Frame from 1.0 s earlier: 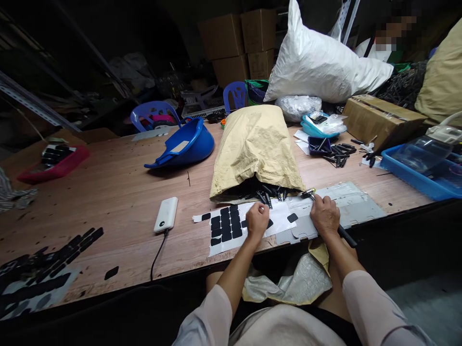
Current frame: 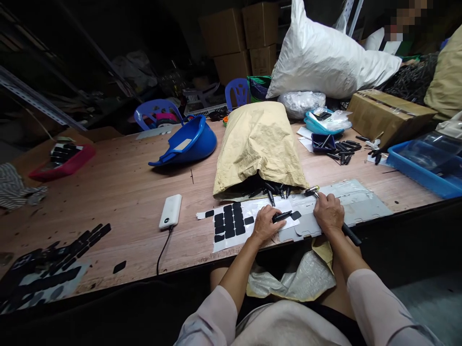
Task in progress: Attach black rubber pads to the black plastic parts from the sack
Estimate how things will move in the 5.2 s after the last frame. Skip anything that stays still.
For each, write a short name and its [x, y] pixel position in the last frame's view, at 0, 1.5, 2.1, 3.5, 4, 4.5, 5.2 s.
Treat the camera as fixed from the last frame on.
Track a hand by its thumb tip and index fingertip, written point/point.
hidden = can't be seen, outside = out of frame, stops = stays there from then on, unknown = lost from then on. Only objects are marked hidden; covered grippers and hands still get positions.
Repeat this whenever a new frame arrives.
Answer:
small hammer with black grip: [335, 216] [307, 237] [336, 215] [335, 214] [334, 214] [335, 215] [306, 237]
black plastic part: hidden hidden hidden hidden [270, 196] [278, 219] [278, 219]
left hand: [282, 221]/[281, 215] [283, 219]/[283, 215] [283, 220]/[283, 216] [281, 268]/[283, 266] [274, 198]/[270, 200] [278, 222]/[278, 217] [281, 222]/[281, 217]
right hand: [319, 199]/[319, 195] [297, 225]/[291, 215] [320, 197]/[319, 193] [318, 197]/[319, 193] [318, 197]/[319, 195] [318, 198]/[319, 194] [296, 225]/[290, 218]

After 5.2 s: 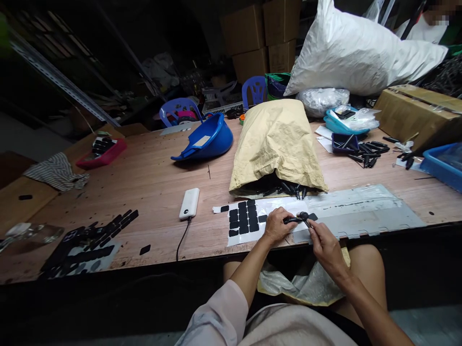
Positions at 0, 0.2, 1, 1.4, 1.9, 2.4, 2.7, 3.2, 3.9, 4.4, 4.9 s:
small hammer with black grip: [322, 241] [320, 241] [348, 223] [358, 224] [356, 223] [356, 223] [356, 223] [355, 224] [355, 224] [356, 223] [335, 230]
black plastic part: [292, 220] [292, 220] [294, 220] [294, 220] [304, 274] hidden hidden hidden hidden hidden hidden
left hand: [295, 223]/[295, 218] [295, 223]/[296, 218] [295, 224]/[295, 218] [294, 222]/[294, 217] [306, 280]/[305, 273] unknown
right hand: [312, 228]/[305, 220] [308, 230]/[301, 220] [335, 209]/[333, 203] [338, 202]/[340, 199] [338, 202]/[340, 200] [338, 202]/[340, 200] [338, 202]/[340, 200] [337, 204]/[339, 201] [337, 202]/[339, 200] [338, 202]/[338, 200] [327, 213]/[321, 210]

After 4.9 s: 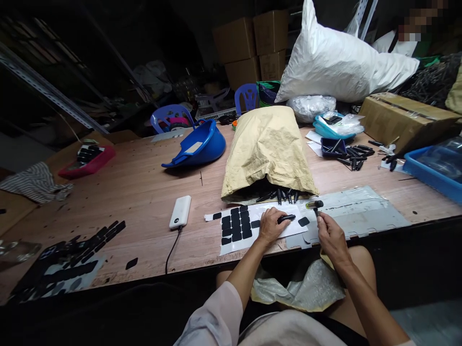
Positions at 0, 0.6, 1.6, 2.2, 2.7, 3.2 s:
small hammer with black grip: [327, 233] [319, 240] [308, 236] [311, 238] [351, 230] [348, 227]
black plastic part: [286, 218] [287, 219] [285, 218] [285, 219] [286, 219] [287, 270]
left hand: [288, 221]/[288, 216] [288, 221]/[288, 216] [288, 221]/[286, 217] [288, 221]/[287, 218] [287, 221]/[286, 217] [287, 277]/[290, 268]
right hand: [319, 217]/[314, 214] [306, 226]/[303, 218] [298, 223]/[293, 212] [301, 225]/[296, 215] [335, 208]/[332, 201] [331, 208]/[329, 199]

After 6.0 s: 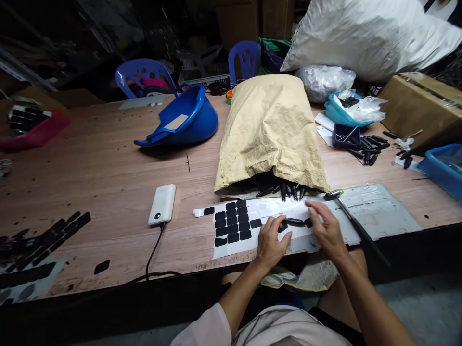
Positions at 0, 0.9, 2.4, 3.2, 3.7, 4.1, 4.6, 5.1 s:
small hammer with black grip: [357, 227] [335, 254] [341, 248] [354, 220] [352, 221] [352, 222] [353, 223] [350, 219]
black plastic part: [295, 222] [292, 224] [294, 223] [303, 275] hidden hidden hidden hidden
black plastic part: hidden hidden hidden hidden hidden hidden [284, 192] [296, 224]
left hand: [287, 232]/[287, 217] [292, 228]/[295, 223] [295, 228]/[295, 224] [304, 282]/[303, 274] [285, 270]/[282, 264] [291, 197]/[289, 191] [286, 198]/[284, 200] [286, 227]/[296, 214]
right hand: [312, 208]/[306, 203] [329, 246]/[323, 231] [332, 235]/[326, 217] [337, 206]/[337, 196] [338, 205]/[337, 197] [337, 206]/[336, 199] stops

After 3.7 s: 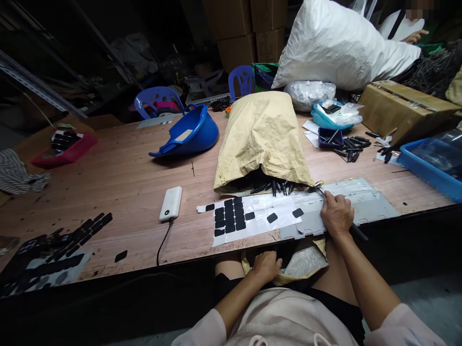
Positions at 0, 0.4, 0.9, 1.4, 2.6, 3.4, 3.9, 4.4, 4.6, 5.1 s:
small hammer with black grip: [339, 212] [340, 213] [340, 214] [338, 211] [333, 224] [328, 246] [328, 245] [319, 245] [316, 246] [316, 247]
black plastic part: hidden hidden [277, 190] [287, 217] stops
left hand: [280, 262]/[278, 259] [282, 193]/[281, 189] [278, 195]/[277, 197] [278, 220]/[287, 208] [283, 222]/[285, 220] stops
right hand: [326, 199]/[325, 193] [326, 200]/[325, 194] [325, 200]/[325, 195] [324, 202]/[325, 195] [326, 216]/[322, 210] [321, 235]/[317, 230] [321, 234]/[317, 230] [310, 234]/[303, 220] [307, 235]/[299, 220] [306, 235]/[297, 221]

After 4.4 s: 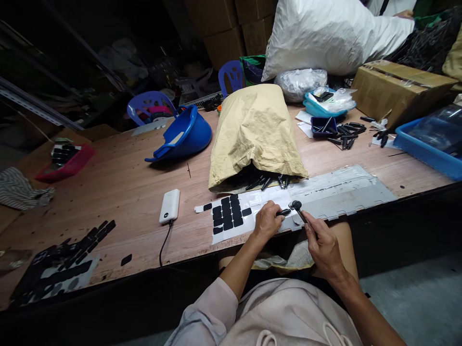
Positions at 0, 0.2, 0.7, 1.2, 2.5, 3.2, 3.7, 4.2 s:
small hammer with black grip: [314, 235] [312, 235] [312, 236] [339, 221] [313, 238] [343, 202] stops
black plastic part: [282, 212] [282, 213] [283, 212] [282, 211] [282, 210] [284, 208] [290, 247] hidden
left hand: [281, 217]/[282, 216] [281, 216]/[283, 217] [279, 216]/[283, 216] [280, 215]/[281, 215] [284, 213]/[286, 208] [281, 207]/[285, 209] [290, 251]/[289, 249] [283, 253]/[279, 264]
right hand: [307, 225]/[300, 212] [304, 226]/[295, 212] [303, 226]/[294, 213] [325, 207]/[320, 196] [302, 227]/[290, 215] [329, 187]/[329, 182] [327, 187]/[328, 182] [327, 190]/[328, 183]

